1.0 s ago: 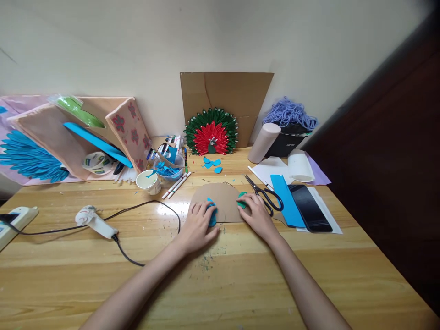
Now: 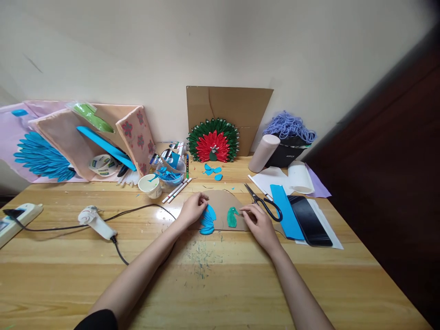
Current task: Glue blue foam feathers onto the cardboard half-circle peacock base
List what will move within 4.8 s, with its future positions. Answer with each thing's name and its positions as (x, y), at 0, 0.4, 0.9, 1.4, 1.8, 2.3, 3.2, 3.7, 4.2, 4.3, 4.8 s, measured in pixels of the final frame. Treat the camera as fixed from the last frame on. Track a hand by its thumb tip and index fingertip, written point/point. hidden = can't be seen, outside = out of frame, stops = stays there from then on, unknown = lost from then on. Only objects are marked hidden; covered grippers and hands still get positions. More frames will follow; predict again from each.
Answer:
blue feather piece: (209, 172) (209, 172) (209, 172) (208, 171) (208, 170) (222, 182) (240, 213) stops
left hand: (206, 203)/(208, 200) (207, 204)/(210, 202) (222, 180)/(218, 176) (207, 172)/(205, 169) (210, 172)/(207, 170) (221, 187)/(219, 176) (238, 212)/(237, 220) (238, 214)/(238, 222) (237, 212)/(240, 219) stops
right hand: (245, 212)/(240, 212) (262, 209)/(268, 203) (259, 207)/(263, 203) (260, 207)/(263, 203) (260, 207)/(262, 203) (253, 207)/(254, 199) (241, 214)/(238, 207) (240, 217)/(235, 215) (242, 217)/(236, 213) (242, 215)/(239, 212) (239, 215)/(240, 217)

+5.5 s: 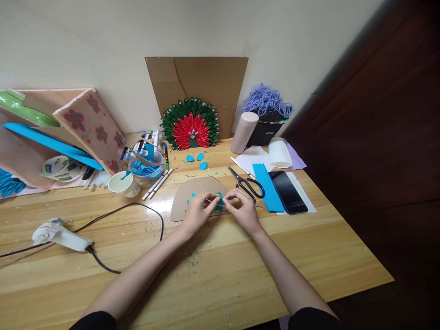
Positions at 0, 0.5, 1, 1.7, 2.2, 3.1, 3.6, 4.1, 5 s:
left hand: (220, 198)/(221, 200) (221, 198)/(220, 207) (223, 203)/(221, 211) (224, 201)/(222, 208) (223, 203)/(222, 209) (220, 202)/(221, 208) (220, 198)/(218, 198) (221, 202)/(220, 205) (220, 202)/(221, 203)
right hand: (226, 199)/(225, 201) (222, 205)/(220, 203) (224, 204)/(223, 204) (221, 199)/(223, 200) (223, 200)/(224, 201) (228, 198)/(225, 189) (226, 200)/(223, 199) stops

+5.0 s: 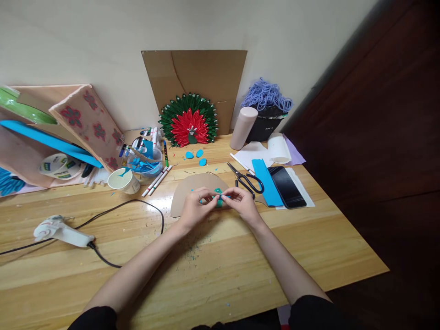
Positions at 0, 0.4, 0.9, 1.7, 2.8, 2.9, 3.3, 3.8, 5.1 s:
right hand: (221, 197)/(222, 196) (222, 198)/(224, 198) (227, 194)/(225, 191) (224, 197)/(220, 196) (221, 195)/(223, 195) (222, 196)/(224, 197) (228, 192)/(224, 196) (224, 199)/(220, 198) (223, 197)/(223, 196)

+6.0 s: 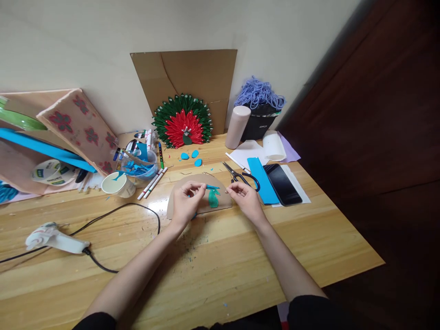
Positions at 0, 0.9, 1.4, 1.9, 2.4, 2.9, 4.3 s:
blue feather piece: (212, 187) (216, 195) (217, 194) (216, 198) (218, 196) (217, 195) (215, 199)
left hand: (206, 186)/(207, 189) (214, 194)/(214, 199) (216, 197)/(216, 199) (213, 200)/(214, 203) (214, 198)/(219, 197) (217, 197)/(216, 200) (215, 201)/(213, 205)
right hand: (227, 189)/(227, 190) (221, 199)/(217, 199) (218, 198)/(222, 196) (219, 199)/(230, 197) (220, 196)/(223, 194) (220, 196)/(219, 197) (217, 201)/(217, 200)

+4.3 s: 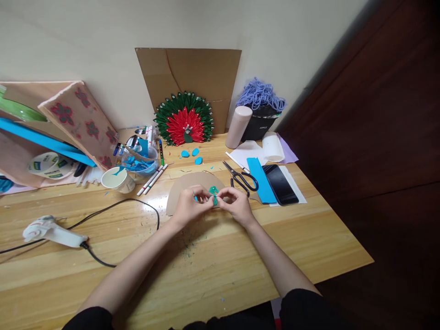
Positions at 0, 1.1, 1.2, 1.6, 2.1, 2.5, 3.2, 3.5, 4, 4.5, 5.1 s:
right hand: (216, 199)/(217, 198) (217, 195)/(213, 188) (217, 195)/(214, 188) (217, 195)/(217, 188) (218, 194)/(218, 188) (216, 196)/(216, 189) (217, 194)/(217, 192) (219, 191)/(220, 191) (217, 193)/(220, 192) (217, 195)/(217, 192) (224, 197)/(219, 195)

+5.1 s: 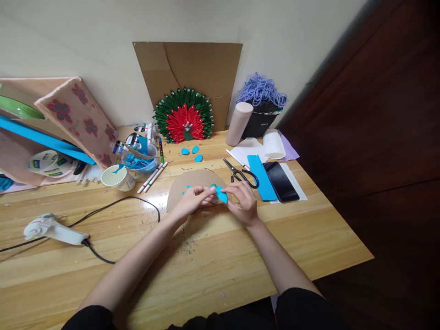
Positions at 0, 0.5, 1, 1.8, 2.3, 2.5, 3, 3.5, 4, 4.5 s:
blue feather piece: (221, 194) (207, 193) (113, 242) (42, 275) (46, 272) (47, 270) (49, 271) (48, 272) (45, 274) (43, 275)
white hot glue gun: (52, 229) (52, 229) (52, 229) (56, 250) (57, 265) (57, 265) (59, 263) (60, 262) (58, 265) (58, 268)
left hand: (216, 188)/(216, 196) (210, 193)/(204, 197) (108, 242)/(114, 241) (29, 281)/(40, 276) (33, 279)/(46, 273) (35, 277)/(47, 272) (35, 278)/(48, 273) (34, 279)/(46, 274) stops
right hand: (224, 194)/(219, 193) (226, 189)/(224, 183) (174, 214)/(174, 212) (66, 258)/(73, 251) (73, 269)/(83, 268) (72, 271)/(87, 268) (78, 267)/(89, 267) (78, 265)/(90, 266) (77, 271)/(87, 271) (76, 271)/(88, 272)

